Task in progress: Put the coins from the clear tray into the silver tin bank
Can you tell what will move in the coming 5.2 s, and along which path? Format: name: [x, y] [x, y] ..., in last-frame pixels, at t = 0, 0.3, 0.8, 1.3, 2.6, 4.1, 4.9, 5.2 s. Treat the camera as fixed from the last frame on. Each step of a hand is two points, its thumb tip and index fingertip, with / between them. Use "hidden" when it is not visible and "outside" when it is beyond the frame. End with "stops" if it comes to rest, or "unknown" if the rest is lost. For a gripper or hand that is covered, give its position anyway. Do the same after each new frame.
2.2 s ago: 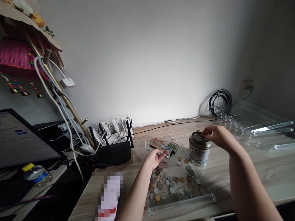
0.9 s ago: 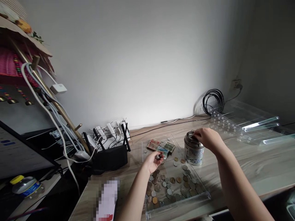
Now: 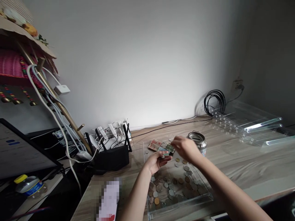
left hand: [165, 155]/[167, 153] [166, 156]/[167, 155] [162, 152]/[165, 152] [165, 156]/[167, 154] [164, 154]/[165, 153] [159, 147]/[165, 151] [163, 153]/[165, 150] [159, 146]/[167, 148]
right hand: [175, 145]/[175, 147] [199, 137]/[198, 138] [167, 157]/[168, 159] [194, 135]/[193, 136] [199, 137]/[197, 138] [172, 152]/[169, 151] [199, 135]/[196, 136] [170, 153]/[169, 154]

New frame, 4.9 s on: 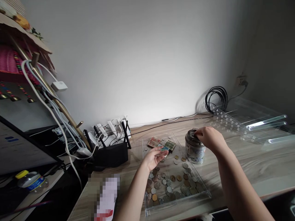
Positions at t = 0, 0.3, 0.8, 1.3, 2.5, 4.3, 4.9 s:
left hand: [161, 151]/[163, 147] [157, 144]/[165, 146] [160, 151]/[161, 149] [152, 147]/[155, 146] [143, 141]/[151, 141] unknown
right hand: [198, 133]/[195, 134] [167, 151]/[167, 152] [164, 150]/[164, 151] [197, 135]/[195, 135] [199, 134]/[199, 135] [192, 196]/[181, 181] [190, 190]/[186, 187]

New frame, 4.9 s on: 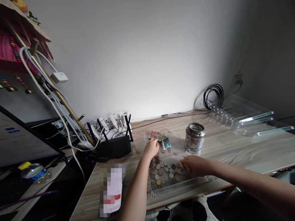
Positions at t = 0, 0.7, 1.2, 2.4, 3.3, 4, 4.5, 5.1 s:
left hand: [158, 144]/[160, 140] [170, 144]/[172, 147] [158, 138]/[156, 142] [152, 139]/[153, 139] unknown
right hand: [191, 173]/[188, 171] [186, 167]/[185, 167] [180, 181]/[174, 174] [176, 183]/[171, 177] [167, 156]/[166, 154] [186, 176]/[182, 176] [162, 139]/[161, 141] [198, 126]/[196, 127]

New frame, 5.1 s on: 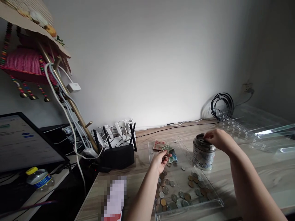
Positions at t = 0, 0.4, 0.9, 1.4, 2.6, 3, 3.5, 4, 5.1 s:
left hand: [167, 151]/[167, 153] [169, 149]/[170, 154] [168, 148]/[173, 154] [166, 154]/[167, 151] [165, 155]/[166, 151] [170, 155]/[170, 150] [168, 155]/[170, 152] [168, 154]/[168, 150] [172, 154]/[173, 154]
right hand: [207, 139]/[205, 140] [193, 138]/[190, 135] [181, 146]/[178, 146] [206, 140]/[202, 140] [204, 140]/[203, 141] [185, 143]/[183, 142] [181, 148]/[179, 148] [206, 138]/[204, 138] [174, 155]/[173, 156]

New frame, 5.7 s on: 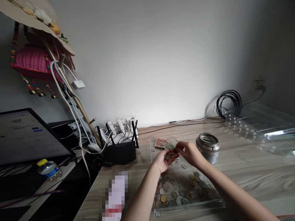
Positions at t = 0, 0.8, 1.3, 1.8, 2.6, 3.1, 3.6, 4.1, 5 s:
blue folded banknote: [175, 156] [175, 156] [175, 156] [175, 156] [175, 156] [175, 156] [175, 156] [175, 156] [173, 172]
left hand: [170, 149]/[173, 151] [167, 155]/[166, 149] [167, 154]/[167, 148] [167, 154]/[167, 149] [162, 148]/[167, 148] [161, 146]/[167, 146] [162, 142]/[173, 144] [164, 143]/[174, 145] [158, 146]/[160, 145]
right hand: [177, 148]/[176, 150] [209, 134]/[207, 134] [205, 139]/[205, 138] unknown

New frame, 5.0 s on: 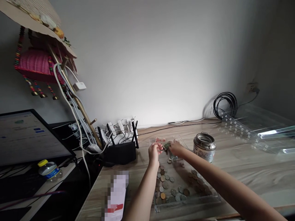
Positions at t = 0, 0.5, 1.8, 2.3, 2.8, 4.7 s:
blue folded banknote: [169, 166] [162, 185] stops
left hand: [158, 145]/[160, 145] [160, 151]/[164, 147] [152, 146]/[156, 146] [155, 147]/[158, 148] [157, 148]/[159, 148] [160, 149]/[161, 149]

